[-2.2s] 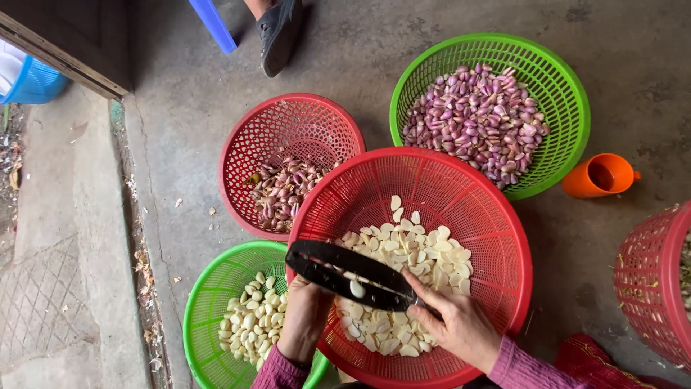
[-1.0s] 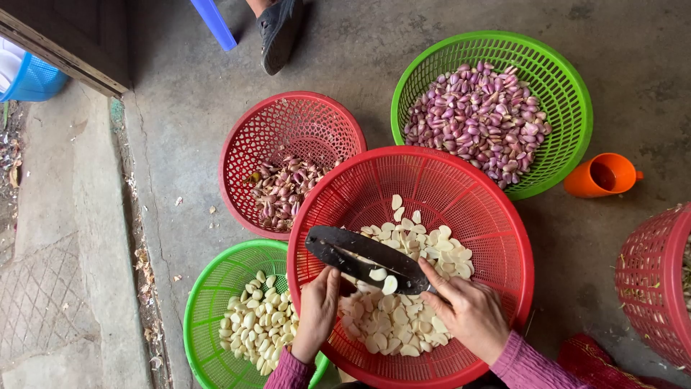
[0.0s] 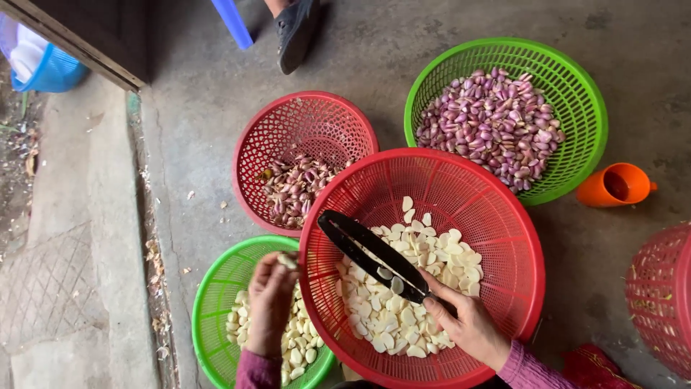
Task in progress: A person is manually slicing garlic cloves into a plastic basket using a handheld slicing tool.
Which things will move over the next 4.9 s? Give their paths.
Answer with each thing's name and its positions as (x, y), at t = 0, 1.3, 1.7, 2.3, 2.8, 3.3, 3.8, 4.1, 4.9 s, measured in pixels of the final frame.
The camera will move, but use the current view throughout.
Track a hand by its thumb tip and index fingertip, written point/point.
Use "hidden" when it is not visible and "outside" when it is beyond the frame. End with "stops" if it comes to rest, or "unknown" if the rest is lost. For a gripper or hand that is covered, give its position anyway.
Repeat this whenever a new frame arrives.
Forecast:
black slotted slicing knife: (377, 258) (374, 268) (373, 272) (380, 252) (389, 241) (379, 251) (381, 257) (357, 271) (363, 266)
peeled garlic clove: (287, 261) (351, 269) (345, 270) hidden hidden hidden hidden hidden hidden
peeled garlic clove: hidden hidden hidden hidden hidden hidden (275, 272) (310, 267) (351, 261)
left hand: (283, 268)/(281, 255) (350, 271)/(356, 274) (340, 265)/(342, 261) (372, 282)/(376, 269) (256, 265)/(255, 252) (273, 281)/(276, 276) (277, 273)/(274, 268) (303, 272)/(307, 259) (340, 269)/(345, 249)
right hand: (427, 305)/(421, 269) (428, 308)/(426, 268) (426, 311)/(425, 272) (440, 293)/(437, 263) (442, 294)/(446, 257) (429, 304)/(432, 263) (430, 308)/(428, 270) (418, 313)/(409, 280) (421, 307)/(417, 274)

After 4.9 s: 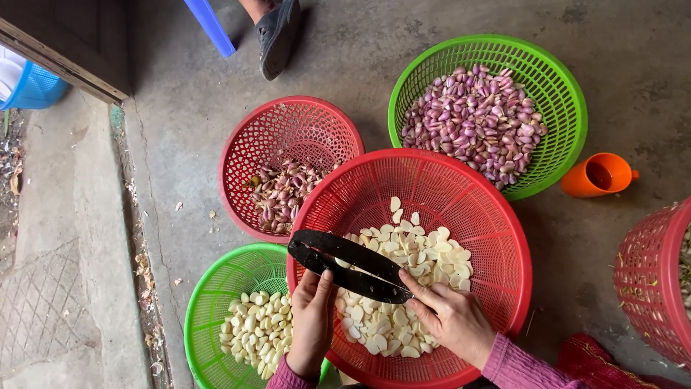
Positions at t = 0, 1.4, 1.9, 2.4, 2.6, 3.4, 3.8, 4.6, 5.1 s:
black slotted slicing knife: (352, 268) (393, 240) (380, 225) (358, 262) (346, 278) (355, 267) (362, 265) (369, 261) (368, 266)
peeled garlic clove: hidden hidden hidden (295, 270) (306, 268) (345, 264) (348, 265) hidden hidden
left hand: (328, 273)/(332, 252) (257, 284)/(257, 269) (253, 296)/(264, 293) (289, 275)/(288, 261) (326, 273)/(327, 267) (346, 281)/(344, 277) (327, 267)/(341, 273) (337, 278)/(338, 261) (264, 295)/(269, 274)
right hand: (412, 305)/(406, 273) (464, 266)/(431, 239) (433, 277)/(438, 250) (415, 306)/(408, 271) (410, 311)/(403, 278) (418, 306)/(410, 273) (420, 304)/(413, 271) (427, 298)/(423, 266) (428, 297)/(425, 266)

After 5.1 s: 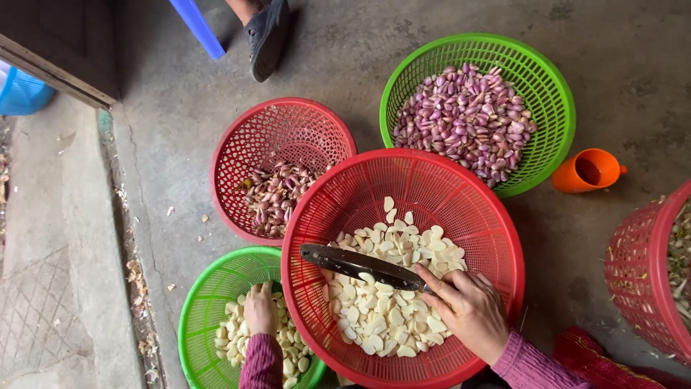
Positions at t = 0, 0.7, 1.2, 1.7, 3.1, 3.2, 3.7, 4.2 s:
black slotted slicing knife: (365, 268) (343, 276) (352, 268) (360, 262) (393, 231) (395, 230) (380, 217) (370, 255)
peeled garlic clove: hidden (334, 273) (345, 267) (358, 276) hidden hidden hidden hidden
left hand: (261, 299)/(266, 278) (328, 280)/(326, 272) (340, 284)/(336, 277) (351, 291)/(352, 282) (274, 266)/(274, 257) (248, 270)/(246, 260) (265, 303)/(265, 312) (250, 293)/(245, 285)
right hand: (425, 298)/(421, 267) (407, 310)/(400, 276) (415, 305)/(408, 270) (417, 302)/(412, 267) (456, 265)/(436, 238) (467, 265)/(434, 236) (431, 275)/(437, 247) (423, 307)/(423, 274)

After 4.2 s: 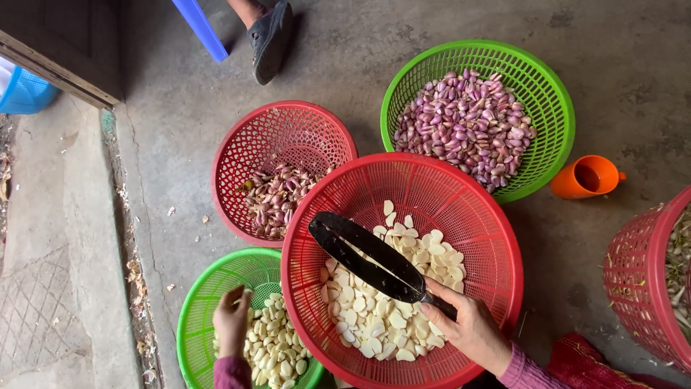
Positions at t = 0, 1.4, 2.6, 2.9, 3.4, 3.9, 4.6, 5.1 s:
black slotted slicing knife: (370, 258) (360, 269) (386, 246) (392, 234) (360, 255) (340, 280) (351, 274) (360, 266)
peeled garlic clove: (243, 297) (349, 268) hidden hidden hidden hidden hidden hidden
peeled garlic clove: hidden hidden hidden hidden (253, 296) (314, 273) (343, 272) (350, 275)
left hand: (249, 295)/(245, 287) (322, 269)/(339, 261) (320, 282)/(318, 266) (253, 297)/(251, 277) (255, 300)/(257, 295) (323, 281)/(323, 274) (336, 279)/(332, 272) (338, 275)/(347, 284)
right hand: (422, 311)/(423, 278) (416, 308)/(412, 271) (458, 279)/(431, 253) (447, 277)/(443, 249) (423, 303)/(422, 277) (406, 313)/(402, 275) (414, 314)/(410, 274) (417, 305)/(415, 266)

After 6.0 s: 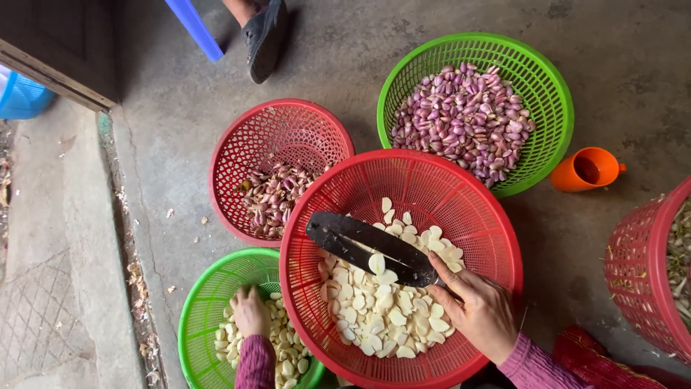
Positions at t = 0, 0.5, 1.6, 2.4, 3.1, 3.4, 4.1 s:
black slotted slicing knife: (374, 250) (372, 253) (342, 271) (356, 265) (359, 269) (379, 240) (376, 214)
peeled garlic clove: hidden hidden (330, 268) (346, 268) (346, 272) hidden hidden
left hand: (252, 307)/(253, 283) (250, 299)/(252, 288) (325, 275)/(323, 265) (332, 270)/(339, 259) (332, 271)/(334, 279) (332, 281)/(332, 263) (240, 305)/(244, 304)
right hand: (434, 291)/(435, 256) (430, 294)/(429, 257) (407, 309)/(403, 269) (416, 305)/(411, 267) (417, 305)/(415, 268) (451, 275)/(433, 250) (432, 286)/(422, 258)

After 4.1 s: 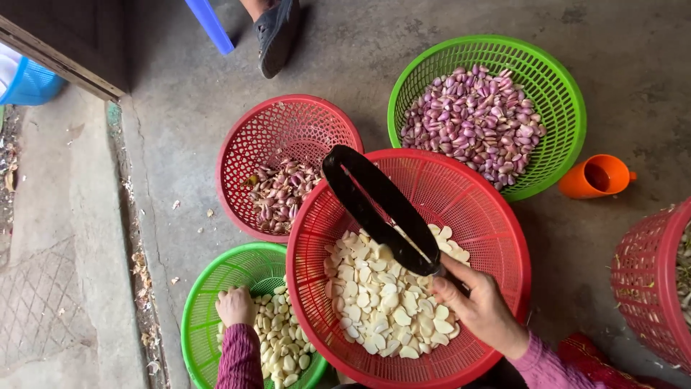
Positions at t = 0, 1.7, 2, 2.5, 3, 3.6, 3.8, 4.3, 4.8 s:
black slotted slicing knife: (384, 213) (364, 264) (364, 266) (362, 271) (378, 266) (403, 261) (404, 262) (401, 269) (386, 251)
left hand: (241, 300)/(246, 299) (323, 264)/(349, 251) (346, 274)/(354, 278) (338, 270)/(345, 255) (349, 269)/(355, 266) (344, 280)/(353, 265) (267, 281)/(261, 269) (249, 282)/(249, 284) (368, 320)/(369, 300)
right hand: (439, 287)/(429, 259) (420, 305)/(418, 266) (421, 306)/(420, 266) (420, 309)/(417, 270) (439, 303)/(439, 270) (458, 308)/(466, 268) (459, 310)/(467, 270) (461, 324)/(462, 288) (424, 332)/(427, 322)

